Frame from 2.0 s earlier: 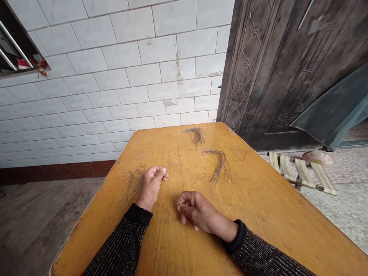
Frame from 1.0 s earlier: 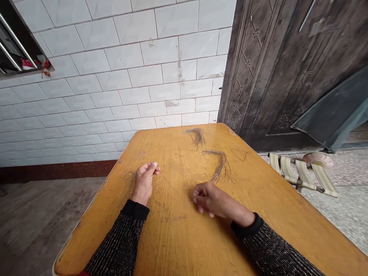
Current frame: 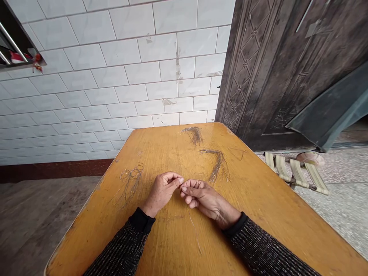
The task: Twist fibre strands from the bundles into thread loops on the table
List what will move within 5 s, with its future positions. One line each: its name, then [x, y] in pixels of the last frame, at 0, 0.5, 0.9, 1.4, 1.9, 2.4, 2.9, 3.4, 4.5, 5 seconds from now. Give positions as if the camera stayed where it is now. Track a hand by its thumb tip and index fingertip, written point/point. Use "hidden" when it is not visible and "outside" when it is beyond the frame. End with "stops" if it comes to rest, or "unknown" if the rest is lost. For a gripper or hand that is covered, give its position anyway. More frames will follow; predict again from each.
thin wire-like fibre strand: [189, 210] [189, 194] [190, 198] [195, 204] [201, 207] [200, 203] [200, 203] [200, 207] [200, 185] [205, 176]
left hand: [183, 179]/[183, 184] [172, 168]/[179, 175] [179, 178]/[181, 180] [179, 187]/[183, 182] [175, 178]/[179, 180] [170, 176]/[173, 178] [175, 178]/[177, 174] [171, 177]/[176, 179] [197, 199]/[197, 202] [198, 193]/[196, 196]
right hand: [182, 188]/[183, 190] [186, 182]/[187, 185] [187, 179]/[187, 181] [190, 176]/[194, 182] [189, 180]/[193, 185] [192, 175]/[197, 182] [193, 174]/[199, 181] [191, 177]/[196, 183] [200, 167]/[202, 173] [209, 160]/[210, 164]

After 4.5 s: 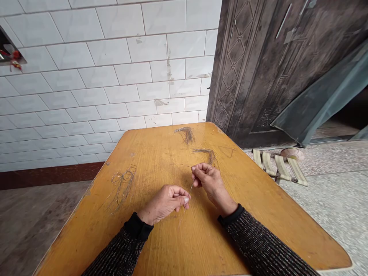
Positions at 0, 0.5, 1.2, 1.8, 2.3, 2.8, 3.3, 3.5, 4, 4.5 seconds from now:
thin wire-like fibre strand: [192, 185] [197, 175] [201, 172] [200, 174] hidden hidden hidden hidden hidden hidden
thin wire-like fibre strand: hidden hidden hidden hidden hidden hidden [128, 184] [126, 187] [163, 176] [184, 182]
left hand: [189, 199]/[190, 201] [191, 193]/[189, 196] [201, 166]/[200, 166] [182, 175]/[182, 175] [185, 186]/[189, 188] [134, 188]/[134, 191] [129, 188]/[128, 194] [126, 186]/[125, 194] [154, 188]/[153, 196] [171, 170]/[177, 177]
right hand: [192, 167]/[194, 173] [200, 159]/[202, 164] [200, 174]/[201, 181] [210, 169]/[209, 174] [215, 168]/[219, 180] [210, 170]/[216, 180] [209, 171]/[216, 181] [208, 171]/[215, 181] [193, 168]/[196, 180] [192, 166]/[195, 174]

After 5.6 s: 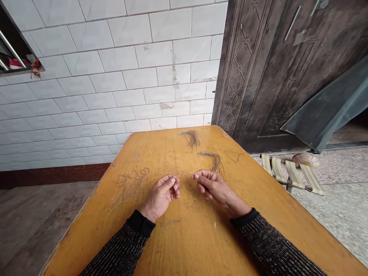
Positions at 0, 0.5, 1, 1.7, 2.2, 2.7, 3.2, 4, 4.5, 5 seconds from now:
thin wire-like fibre strand: [201, 188] [203, 204] [205, 206] [211, 210] [209, 210] [208, 207] [207, 207] [197, 209] [199, 210] [198, 216]
left hand: [176, 180]/[176, 184] [185, 191]/[183, 183] [178, 190]/[184, 188] [177, 192]/[186, 191] [176, 190]/[181, 192] [179, 185]/[181, 193] [177, 194]/[181, 194] [170, 188]/[174, 189] [181, 191]/[183, 194] [180, 189]/[184, 191]
right hand: [194, 175]/[193, 180] [189, 182]/[186, 187] [192, 185]/[188, 189] [194, 189]/[191, 193] [193, 188]/[192, 193] [192, 184]/[192, 190] [190, 188]/[192, 197] [190, 187]/[191, 194] [188, 190]/[190, 197] [187, 191]/[185, 197]

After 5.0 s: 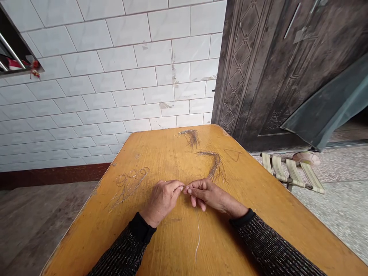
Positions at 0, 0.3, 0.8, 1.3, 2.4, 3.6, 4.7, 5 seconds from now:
thin wire-like fibre strand: [198, 215] [197, 215] [183, 191] [181, 192] [175, 192] [165, 183] [193, 207] [199, 204]
left hand: [180, 188]/[184, 190] [179, 187]/[183, 191] [178, 188]/[181, 191] [178, 185]/[181, 190] [171, 175]/[172, 182] [143, 163]/[145, 164] [179, 183]/[179, 186] [182, 190]/[185, 193]
right hand: [187, 189]/[185, 196] [186, 189]/[183, 194] [190, 194]/[188, 199] [185, 197]/[184, 197] [186, 207]/[179, 205] [189, 200]/[182, 197] [186, 184]/[186, 185] [188, 181]/[192, 190]

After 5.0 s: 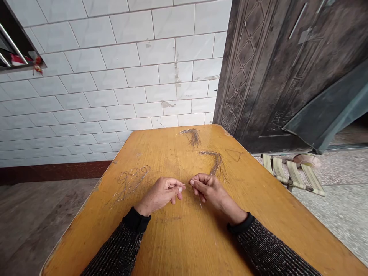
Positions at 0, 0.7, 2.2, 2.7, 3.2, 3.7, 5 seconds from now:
thin wire-like fibre strand: [200, 202] [203, 202] [198, 198] [219, 161] [219, 160] hidden hidden
left hand: [183, 189]/[186, 192] [180, 187]/[180, 191] [176, 178]/[174, 182] [174, 178]/[177, 179] [175, 180]/[179, 183] [173, 181]/[177, 184] [142, 176]/[142, 179]
right hand: [189, 180]/[193, 188] [192, 179]/[197, 187] [193, 179]/[194, 184] [215, 152]/[218, 155] [218, 153]/[216, 153] unknown

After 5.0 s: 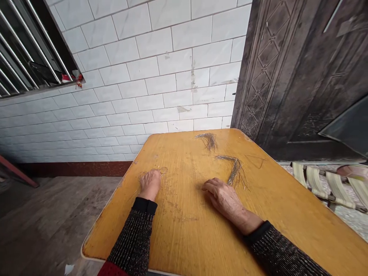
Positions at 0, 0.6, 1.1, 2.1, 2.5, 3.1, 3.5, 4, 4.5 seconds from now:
looped thin fibre strand: hidden [161, 171] [188, 176] [209, 195] [206, 196] [205, 198] [205, 203] [208, 205] [206, 196]
looped thin fibre strand: hidden hidden [184, 182] [189, 191] [188, 198] [191, 204] [189, 201] [163, 177] [160, 177]
left hand: [159, 176]/[160, 179] [160, 170]/[159, 172] [185, 180]/[185, 181] [185, 181]/[186, 180] [192, 184]/[191, 185] [197, 192]/[197, 192] [198, 201]/[202, 205] [174, 179]/[175, 183] [203, 189]/[203, 189]
right hand: [211, 190]/[203, 193] [209, 190]/[203, 194] [205, 187]/[200, 188] [206, 177]/[209, 186] [206, 176]/[209, 182] [207, 180]/[209, 182] [203, 185]/[206, 188] [203, 184]/[207, 188] [204, 181]/[207, 185]

